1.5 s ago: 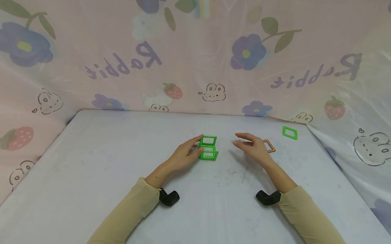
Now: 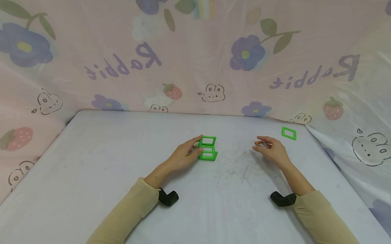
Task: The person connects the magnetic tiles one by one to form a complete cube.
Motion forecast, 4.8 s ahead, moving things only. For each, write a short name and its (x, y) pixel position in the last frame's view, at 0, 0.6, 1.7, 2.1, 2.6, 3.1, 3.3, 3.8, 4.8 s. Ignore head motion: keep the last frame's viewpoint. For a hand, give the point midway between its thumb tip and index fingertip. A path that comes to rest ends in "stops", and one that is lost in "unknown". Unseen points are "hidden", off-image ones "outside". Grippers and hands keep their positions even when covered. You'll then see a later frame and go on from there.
orange and blue square magnetic tile: (265, 145) (263, 146) (262, 146) (259, 144) (254, 142) (251, 142) (249, 142) (243, 141) (235, 141)
right hand: (258, 142) (262, 144) (264, 146) (260, 142) (255, 140) (254, 138) (252, 138) (247, 139) (240, 141)

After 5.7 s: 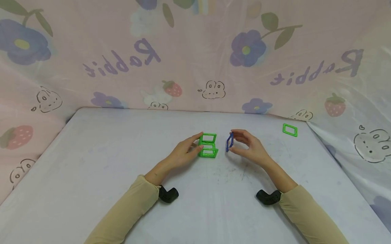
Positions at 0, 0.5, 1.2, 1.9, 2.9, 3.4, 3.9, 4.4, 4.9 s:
orange and blue square magnetic tile: (230, 142) (225, 144) (220, 145) (218, 145) stops
right hand: (233, 141) (228, 143) (224, 144) (220, 145) (219, 145) (225, 144) (239, 141) (252, 136) (260, 133)

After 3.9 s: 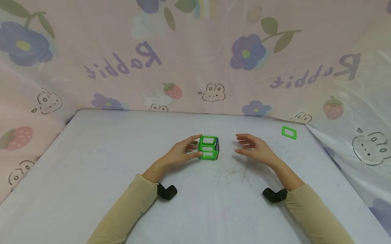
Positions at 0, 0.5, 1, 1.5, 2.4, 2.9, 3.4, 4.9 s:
right hand: (239, 143) (251, 138) (260, 135) (267, 134) (280, 129) (285, 128) (288, 128) (288, 132)

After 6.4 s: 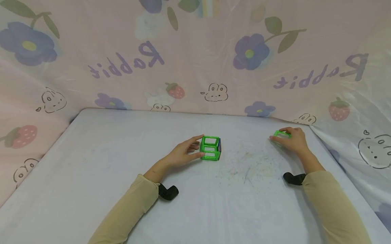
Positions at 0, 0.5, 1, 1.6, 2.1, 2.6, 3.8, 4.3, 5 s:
green square magnetic tile: (282, 136) (276, 135) (268, 134) (259, 134) (252, 135) (245, 136) (230, 138) (223, 139) (215, 140)
right hand: (280, 134) (272, 134) (264, 134) (254, 134) (247, 135) (241, 135) (225, 137) (218, 138) (211, 140)

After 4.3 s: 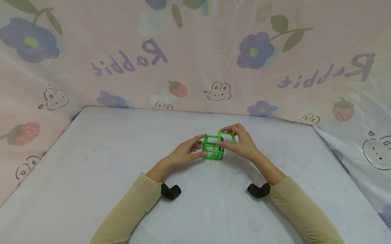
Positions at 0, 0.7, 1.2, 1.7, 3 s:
green square magnetic tile: (227, 139) (219, 140) (215, 141) stops
right hand: (221, 138) (214, 140) (211, 140) (210, 141) (210, 143)

